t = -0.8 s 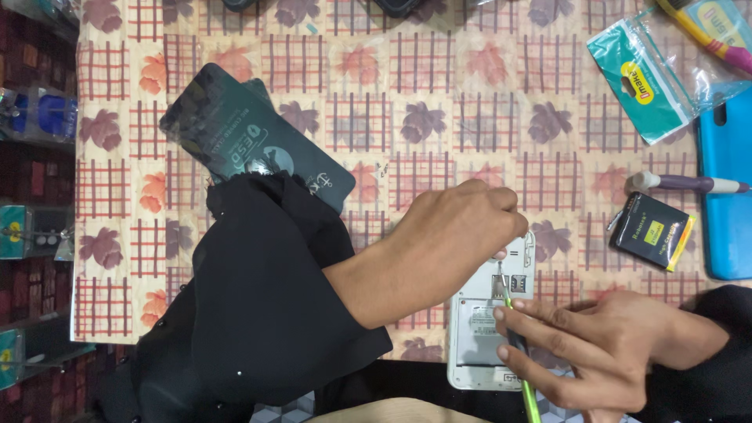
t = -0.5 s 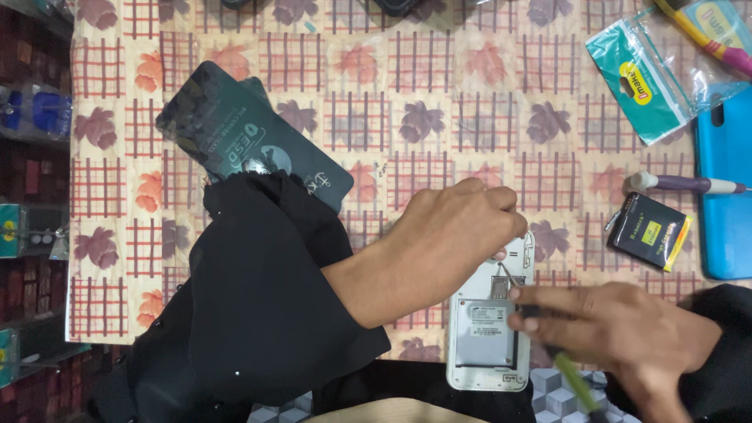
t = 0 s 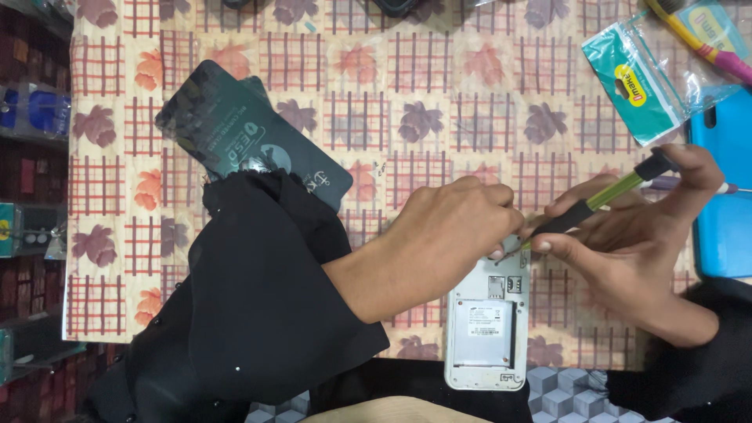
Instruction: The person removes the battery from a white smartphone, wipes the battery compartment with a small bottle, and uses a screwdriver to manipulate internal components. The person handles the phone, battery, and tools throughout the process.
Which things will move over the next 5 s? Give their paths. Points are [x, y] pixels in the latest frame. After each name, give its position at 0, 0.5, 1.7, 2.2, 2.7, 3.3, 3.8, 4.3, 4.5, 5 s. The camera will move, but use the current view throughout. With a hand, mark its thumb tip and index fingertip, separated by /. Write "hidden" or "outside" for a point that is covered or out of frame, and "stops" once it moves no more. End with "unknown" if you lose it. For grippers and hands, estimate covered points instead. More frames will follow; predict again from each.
white smartphone: [488, 309] [490, 306] [492, 292] [491, 286] [491, 285] [491, 280] [489, 285] stops
green and black screwdriver: [591, 204] [625, 254] [543, 345] [552, 336] [589, 294] [562, 326] [586, 317] [647, 265] [652, 256] [641, 213]
left hand: [490, 248]/[508, 230] [482, 242]/[481, 218] [455, 236]/[482, 214] [458, 222]/[470, 215] [450, 227]/[470, 214] [489, 224]/[474, 202] [482, 220]/[477, 209] [483, 241]/[479, 216] [494, 276]/[489, 214] [494, 301]/[508, 210]
right hand: [550, 235]/[648, 160] [571, 264]/[654, 209] [500, 301]/[506, 283] [506, 292]/[513, 276] [522, 278]/[530, 258] [517, 288]/[520, 271] [524, 295]/[524, 280] [576, 253]/[562, 234] [590, 258]/[585, 226] [590, 219]/[725, 175]

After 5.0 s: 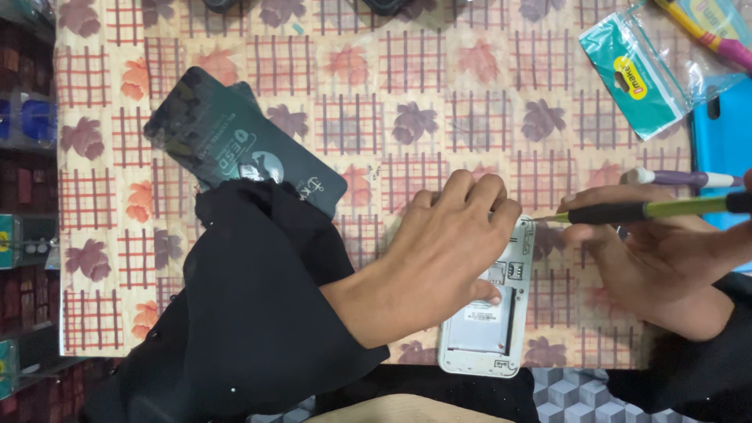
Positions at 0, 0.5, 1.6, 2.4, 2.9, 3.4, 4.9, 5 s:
white smartphone: [486, 294] [488, 292] [488, 291] [488, 292] [488, 294] [487, 247] [521, 219] [520, 220]
green and black screwdriver: [639, 211] [622, 228] [612, 236] [627, 260] [691, 176] [668, 127] [672, 156] [672, 156]
left hand: [491, 304]/[503, 210] [490, 297]/[502, 211] [490, 295]/[502, 211] [492, 295]/[501, 214] [492, 298]/[501, 210] [493, 251]/[504, 161] [470, 193]/[474, 136] [470, 178]/[479, 136]
right hand: [587, 217]/[725, 171] [581, 232]/[670, 201] [563, 248]/[641, 213] [577, 278]/[575, 246] [655, 192]/[662, 177] [631, 150]/[607, 127] [546, 241]/[547, 183] [546, 241]/[545, 182]

